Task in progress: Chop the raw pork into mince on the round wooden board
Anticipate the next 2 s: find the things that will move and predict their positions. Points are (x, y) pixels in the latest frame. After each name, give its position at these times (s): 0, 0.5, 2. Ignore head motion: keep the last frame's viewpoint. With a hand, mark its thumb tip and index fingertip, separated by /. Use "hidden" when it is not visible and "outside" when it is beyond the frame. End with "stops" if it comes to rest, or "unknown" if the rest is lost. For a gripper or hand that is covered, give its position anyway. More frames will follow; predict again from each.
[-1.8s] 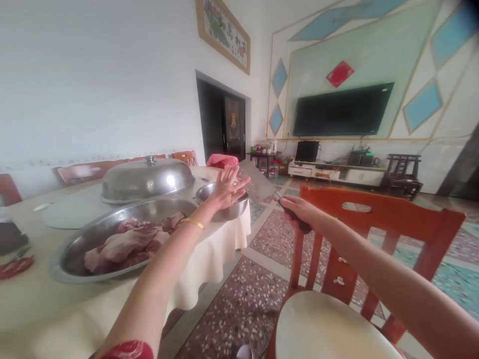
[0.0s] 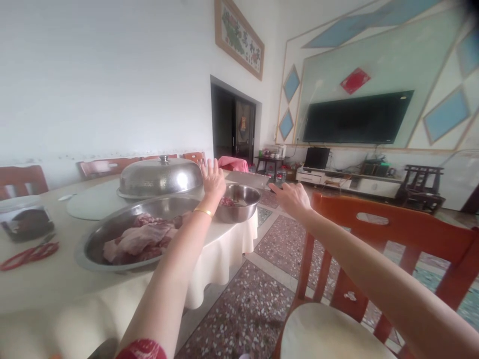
steel cleaver with dark handle: (253, 181) (260, 189) (267, 181)
left hand: (221, 177)/(223, 167) (255, 186)/(263, 177) (232, 186)/(237, 181)
right hand: (280, 194)/(270, 185) (278, 196)/(266, 190) (306, 190)/(288, 183)

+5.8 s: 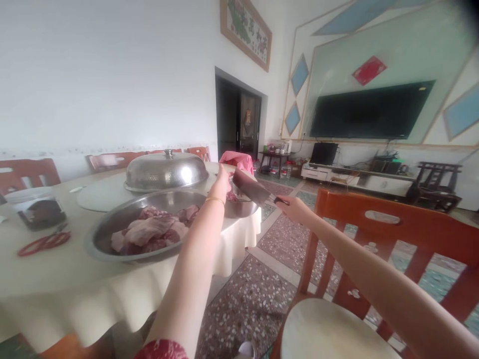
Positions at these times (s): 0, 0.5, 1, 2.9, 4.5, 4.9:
steel cleaver with dark handle: (254, 188) (254, 181) (250, 178) hidden hidden hidden
small chunk of raw pork: hidden hidden hidden hidden (174, 219) (202, 233)
right hand: (278, 203)/(273, 202) (277, 197)/(271, 196) (279, 194)/(274, 187) unknown

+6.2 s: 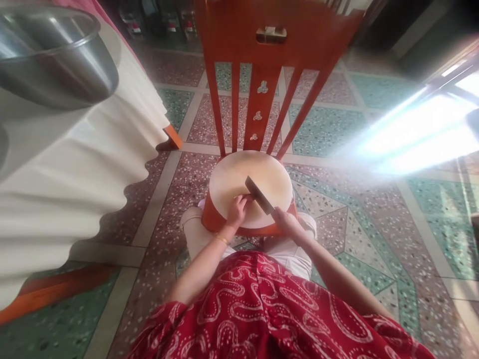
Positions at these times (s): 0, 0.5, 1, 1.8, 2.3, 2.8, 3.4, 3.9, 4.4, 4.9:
steel cleaver with dark handle: (260, 195) (254, 194) (246, 195) (254, 195) (255, 195) (257, 194) (237, 188) (237, 188) (240, 189) (260, 188)
right hand: (274, 214)/(273, 215) (270, 208)/(268, 209) (264, 207)/(262, 207) (270, 207)/(267, 206) unknown

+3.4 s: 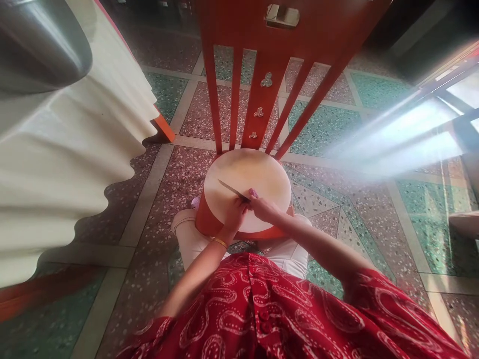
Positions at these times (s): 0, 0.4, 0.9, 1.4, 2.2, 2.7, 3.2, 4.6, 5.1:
steel cleaver with dark handle: (235, 191) (235, 191) (238, 192) (259, 192) (240, 193) (251, 207) hidden (244, 204) (247, 204)
small chunk of raw pork: (249, 198) (248, 197) (250, 198) (253, 199) (249, 201) (247, 207) (246, 208) stops
left hand: (249, 207)/(251, 206) (249, 205)/(251, 205) (249, 207)/(250, 207) (251, 207)/(254, 205) (245, 212)/(246, 208) (248, 212)/(250, 210) (246, 211)/(248, 210) (244, 213)/(246, 211) (241, 214)/(244, 212)
right hand: (255, 208)/(252, 200) (255, 208)/(252, 203) (258, 211)/(253, 203) (273, 211)/(273, 210) (258, 212)/(255, 203) (268, 224)/(268, 223) unknown

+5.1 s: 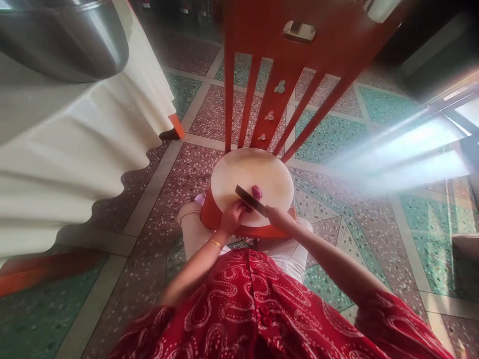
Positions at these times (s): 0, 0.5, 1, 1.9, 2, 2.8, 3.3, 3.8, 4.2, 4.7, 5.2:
steel cleaver with dark handle: (251, 200) (252, 206) (236, 194) (254, 194) (256, 195) (261, 221) (280, 208) (271, 204) (265, 208) (266, 208) (261, 208)
left hand: (246, 209)/(248, 208) (246, 211)/(247, 210) (244, 209)/(245, 209) (245, 210)/(249, 211) (244, 207)/(248, 207) (256, 195)/(258, 197) (250, 212)/(248, 205) (248, 201)/(250, 199) (244, 205)/(244, 202) (250, 193)/(250, 196) (242, 202)/(242, 194)
right hand: (265, 213)/(262, 208) (266, 222)/(265, 219) (251, 209)/(250, 203) (269, 208)/(268, 209) (274, 210)/(273, 210) (286, 227)/(279, 225) (289, 225)/(285, 227) (284, 220)/(282, 222) (279, 225)/(277, 229) (279, 225)/(277, 228) (276, 228)/(273, 228)

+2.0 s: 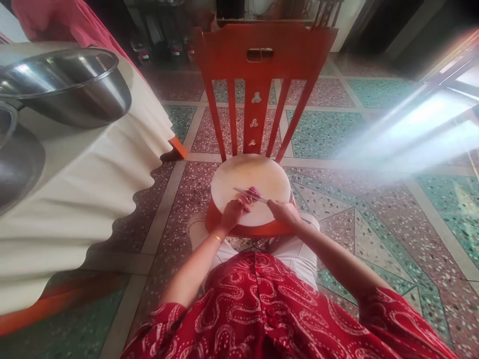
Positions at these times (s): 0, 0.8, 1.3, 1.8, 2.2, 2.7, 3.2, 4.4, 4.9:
steel cleaver with dark handle: (251, 195) (261, 219) (276, 204) (267, 201) (262, 206) (263, 206) (259, 207) (248, 196) (244, 201)
left hand: (244, 208)/(248, 208) (253, 196)/(255, 197) (249, 212)/(247, 207) (246, 202)/(249, 201) (243, 207)/(244, 204) (247, 194)/(248, 197) (241, 204)/(241, 197) (244, 200)/(246, 200) (242, 203)/(245, 198)
right hand: (270, 206)/(270, 207) (285, 221)/(278, 220) (287, 218)/(284, 222) (281, 215)/(280, 217) (277, 220)/(276, 224) (277, 220)/(276, 223) (275, 223)/(273, 224) (262, 212)/(260, 215) (257, 216)/(254, 215)

